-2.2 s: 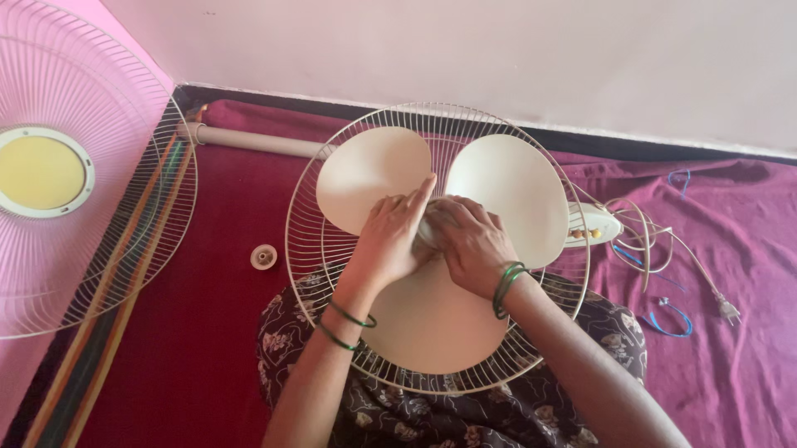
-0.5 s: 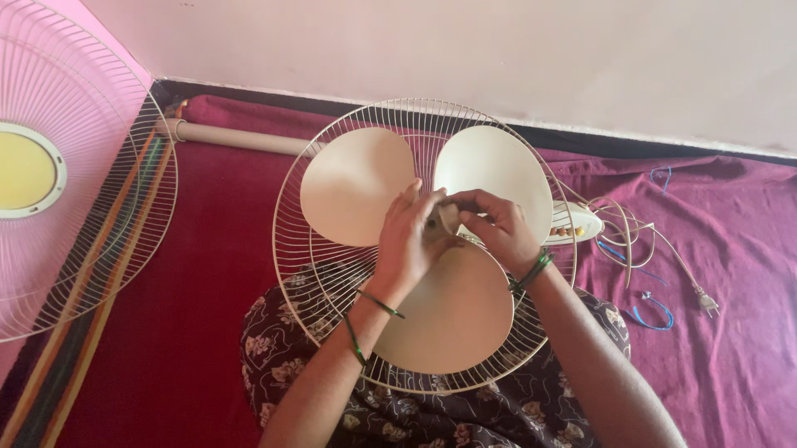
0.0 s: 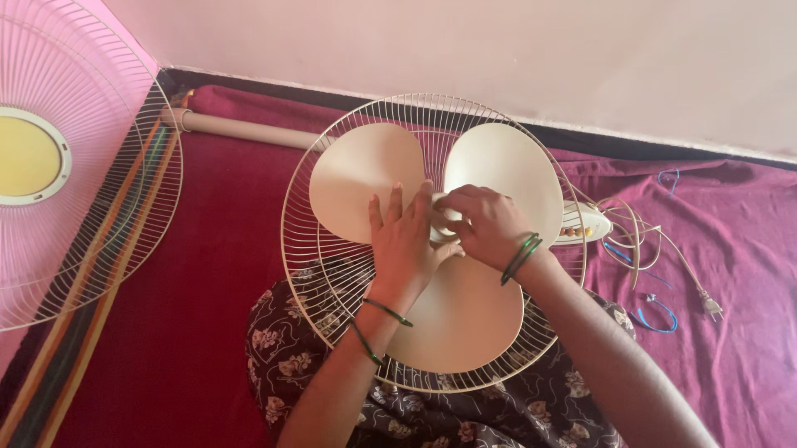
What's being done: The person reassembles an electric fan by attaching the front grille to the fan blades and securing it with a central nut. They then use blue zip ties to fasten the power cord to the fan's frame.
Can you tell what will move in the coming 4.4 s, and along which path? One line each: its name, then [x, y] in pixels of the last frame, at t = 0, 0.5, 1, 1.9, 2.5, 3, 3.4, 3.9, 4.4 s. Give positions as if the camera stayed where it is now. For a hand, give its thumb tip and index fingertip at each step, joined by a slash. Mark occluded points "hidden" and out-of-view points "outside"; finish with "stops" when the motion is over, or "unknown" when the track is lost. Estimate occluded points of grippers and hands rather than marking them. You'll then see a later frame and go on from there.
right hand: [452, 224]/[439, 207] [445, 228]/[446, 223] [452, 239]/[445, 213] [446, 240]/[441, 211] [434, 222]/[457, 212] [436, 224]/[456, 207] [440, 230]/[442, 218] [442, 228]/[440, 222] [445, 232]/[434, 221]

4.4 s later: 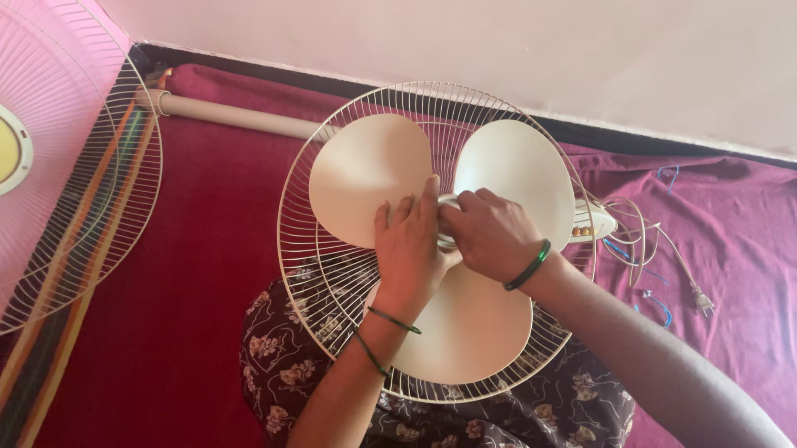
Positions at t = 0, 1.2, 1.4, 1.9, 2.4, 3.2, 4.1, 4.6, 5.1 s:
front wire grille with yellow cap: [9, 149] [9, 149] [9, 149] [9, 149] [9, 149] [9, 149] outside outside [50, 103]
white fan with blades and rear guard: [442, 234] [447, 234] [446, 234] [448, 235] [449, 235] [452, 239] [394, 267] [389, 271] [434, 276]
left hand: [459, 252]/[430, 176] [461, 248]/[433, 176] [451, 241]/[434, 172] [461, 254]/[434, 180] [459, 250]/[434, 179] [447, 243]/[439, 169] outside outside [197, 332]/[140, 243]
right hand: [455, 232]/[444, 220] [459, 233]/[448, 221] [453, 240]/[451, 205] [460, 241]/[441, 225] [461, 239]/[447, 229] [454, 245]/[447, 212] [445, 245]/[440, 215] [440, 240]/[437, 215] [450, 247]/[438, 216]

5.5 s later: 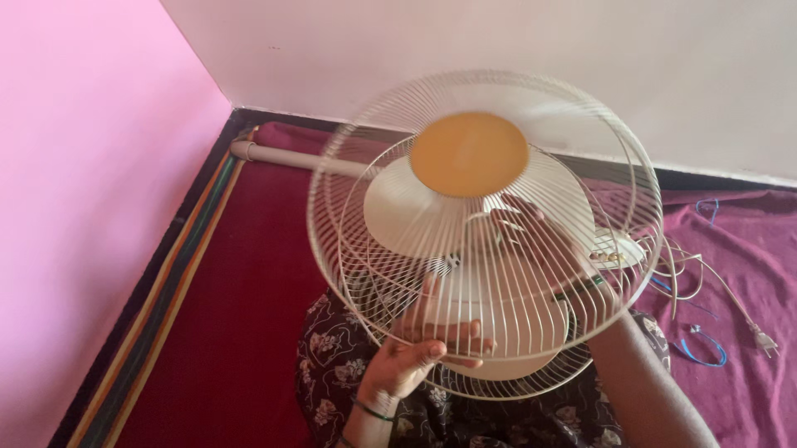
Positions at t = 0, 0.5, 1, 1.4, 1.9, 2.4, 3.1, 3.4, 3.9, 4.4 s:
front wire grille with yellow cap: [470, 158] [490, 192] [515, 223] [499, 227] [491, 230] [493, 225] [495, 224] [495, 223] [507, 222] [483, 230]
left hand: [437, 343]/[433, 277] [443, 367]/[451, 314] [453, 390]/[464, 355] [441, 381]/[455, 399] [342, 315]/[343, 322] [364, 234]/[325, 224] [367, 240]/[332, 227] [364, 236]/[338, 220] [365, 251]/[338, 236] [390, 245]/[334, 213]
right hand: [538, 211]/[520, 203] [603, 239]/[584, 238] [653, 232]/[638, 231] [635, 225]/[621, 227] [627, 227]/[616, 222] [625, 231]/[618, 220] [619, 240]/[604, 226] [612, 238]/[606, 222] [612, 232]/[605, 211] [609, 236]/[607, 210]

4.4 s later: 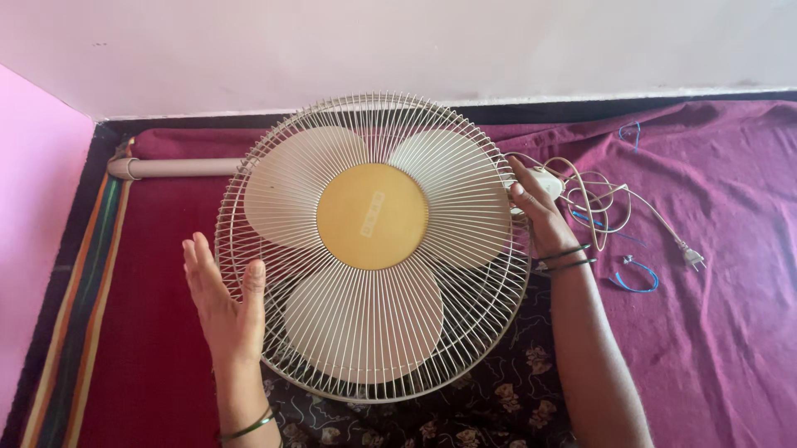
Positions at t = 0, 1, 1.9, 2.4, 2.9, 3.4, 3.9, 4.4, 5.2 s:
front wire grille with yellow cap: [372, 218] [371, 200] [373, 201] [369, 204] [342, 208] [233, 195] [180, 192] [75, 238] outside
left hand: [260, 264]/[195, 238] [261, 268]/[195, 244] [257, 270]/[200, 251] [261, 271]/[191, 258] [202, 289]/[160, 267] [101, 323]/[97, 303] [157, 302]/[180, 286] [116, 397]/[4, 341] outside
right hand: [515, 189]/[512, 159] [523, 190]/[515, 161] [504, 202]/[505, 162] [499, 199]/[502, 168] [480, 199]/[482, 149] [411, 131]/[403, 82] [258, 54]/[236, 41] [31, 72]/[29, 52] [16, 312]/[4, 275]

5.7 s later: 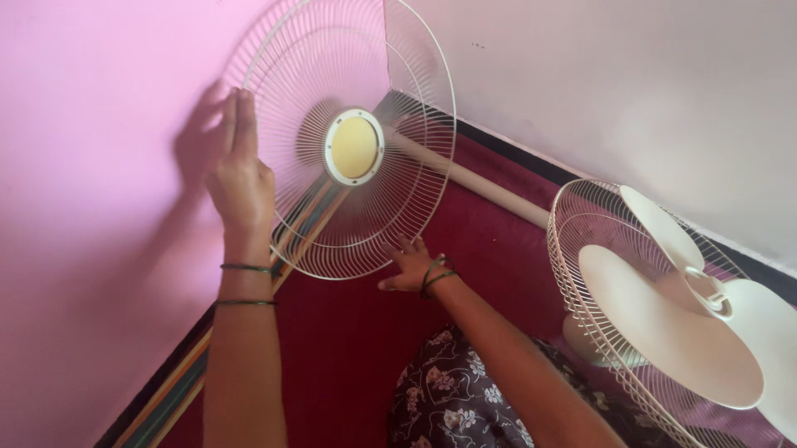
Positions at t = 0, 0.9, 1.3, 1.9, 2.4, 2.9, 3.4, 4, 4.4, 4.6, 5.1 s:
white round plastic blade nut: [706, 291] [706, 291] [706, 291] [706, 291] [723, 324] [724, 346] [718, 349] [713, 350] [720, 350] [716, 349] [698, 346]
front wire grille with yellow cap: [354, 147] [345, 144] [494, 263] [494, 263] [494, 263] [494, 263] [494, 263] [494, 263] [494, 263] [494, 263] [487, 246]
white fan with blades and rear guard: [695, 309] [695, 309] [695, 309] [717, 330] [703, 342] [701, 358] [690, 356] [683, 356] [686, 356] [684, 356] [672, 352]
left hand: [237, 147]/[245, 92] [328, 155]/[330, 123] [451, 171]/[451, 134] [581, 277]/[561, 214] [564, 309]/[565, 240] [566, 315]/[566, 256] [688, 353]/[705, 299] [667, 365]/[678, 314] [454, 275]/[410, 252] [383, 312]/[341, 320] [368, 291]/[372, 282]
right hand: [381, 289]/[386, 245] [392, 271]/[398, 233] [492, 318]/[495, 255] outside [719, 317]/[712, 299] [721, 346]/[728, 331] [714, 351]/[721, 337] [713, 356]/[715, 334] [717, 354]/[716, 339] [713, 352]/[713, 336] [698, 352]/[696, 337]

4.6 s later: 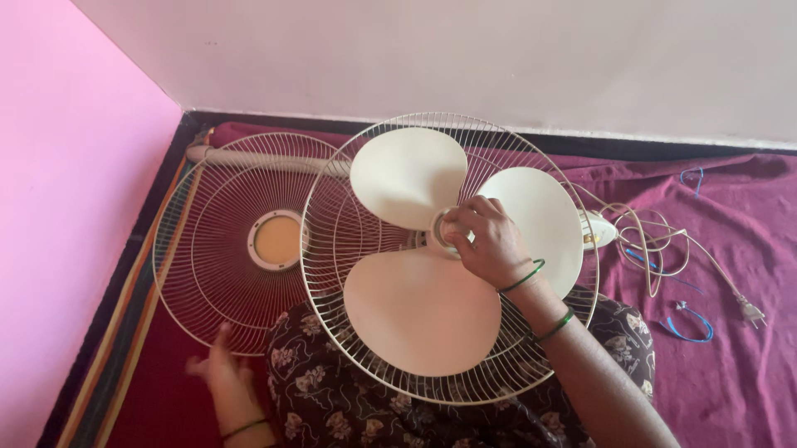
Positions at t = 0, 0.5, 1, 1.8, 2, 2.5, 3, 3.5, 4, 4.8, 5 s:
white round plastic blade nut: [451, 229] [439, 233] [435, 234] hidden hidden hidden hidden hidden hidden hidden hidden
front wire grille with yellow cap: [278, 240] [262, 229] [182, 151] [460, 231] [456, 232] [450, 225] [451, 220] [449, 220] [464, 220] [456, 225] [454, 225]
white fan with blades and rear guard: [447, 244] [438, 245] [435, 246] [452, 261] stops
left hand: [232, 329]/[200, 356] [207, 318]/[213, 307] [101, 292]/[63, 268] [469, 397]/[473, 385] [476, 399]/[461, 361] [357, 228]/[307, 203] [372, 194]/[323, 187] [365, 203]/[316, 192] [347, 202]/[315, 194] [347, 207]/[303, 205] [347, 208]/[309, 204]
right hand: [452, 232]/[448, 219] [443, 238]/[437, 226] [433, 241]/[435, 203] [482, 253]/[467, 220] [483, 270]/[470, 233] [499, 296]/[487, 251] [528, 319]/[517, 270] [642, 306]/[612, 268] [615, 260]/[623, 228] [595, 257]/[605, 227] [593, 254]/[602, 226]

